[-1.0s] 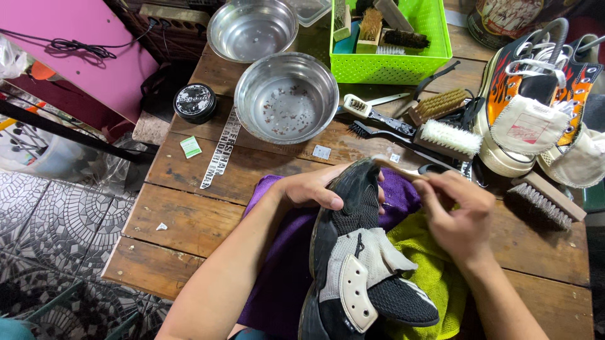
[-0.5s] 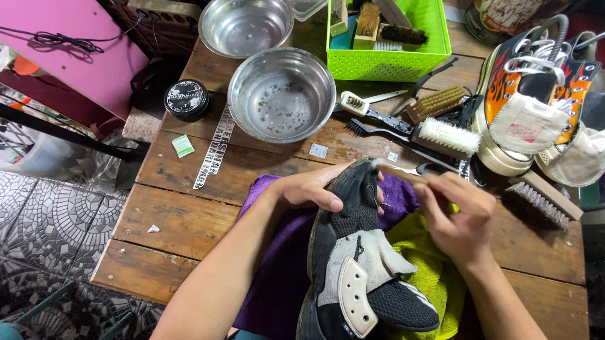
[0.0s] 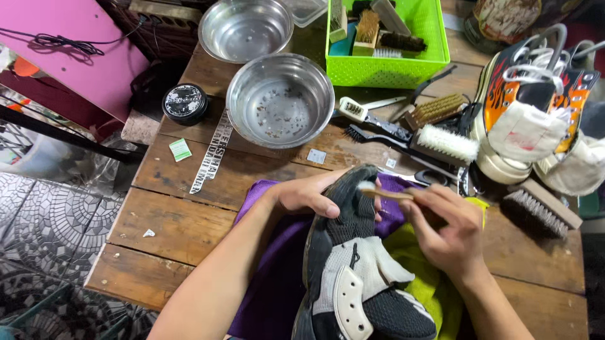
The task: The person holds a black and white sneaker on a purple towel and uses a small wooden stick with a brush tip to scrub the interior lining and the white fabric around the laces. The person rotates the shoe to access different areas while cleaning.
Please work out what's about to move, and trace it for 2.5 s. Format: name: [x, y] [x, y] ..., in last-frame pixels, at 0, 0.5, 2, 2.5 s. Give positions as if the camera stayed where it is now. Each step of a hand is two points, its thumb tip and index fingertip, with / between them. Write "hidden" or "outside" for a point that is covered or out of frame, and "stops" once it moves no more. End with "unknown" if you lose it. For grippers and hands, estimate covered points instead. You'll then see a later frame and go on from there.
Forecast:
small wooden toothbrush: [392, 195] [404, 179] [408, 191] [385, 226]
left hand: [342, 228]/[386, 186] [339, 225]/[382, 186] [336, 211]/[375, 187] [336, 211]/[377, 186]
right hand: [405, 196]/[401, 192] [416, 189]/[414, 185] [417, 195]/[421, 191] [400, 219]/[401, 213]

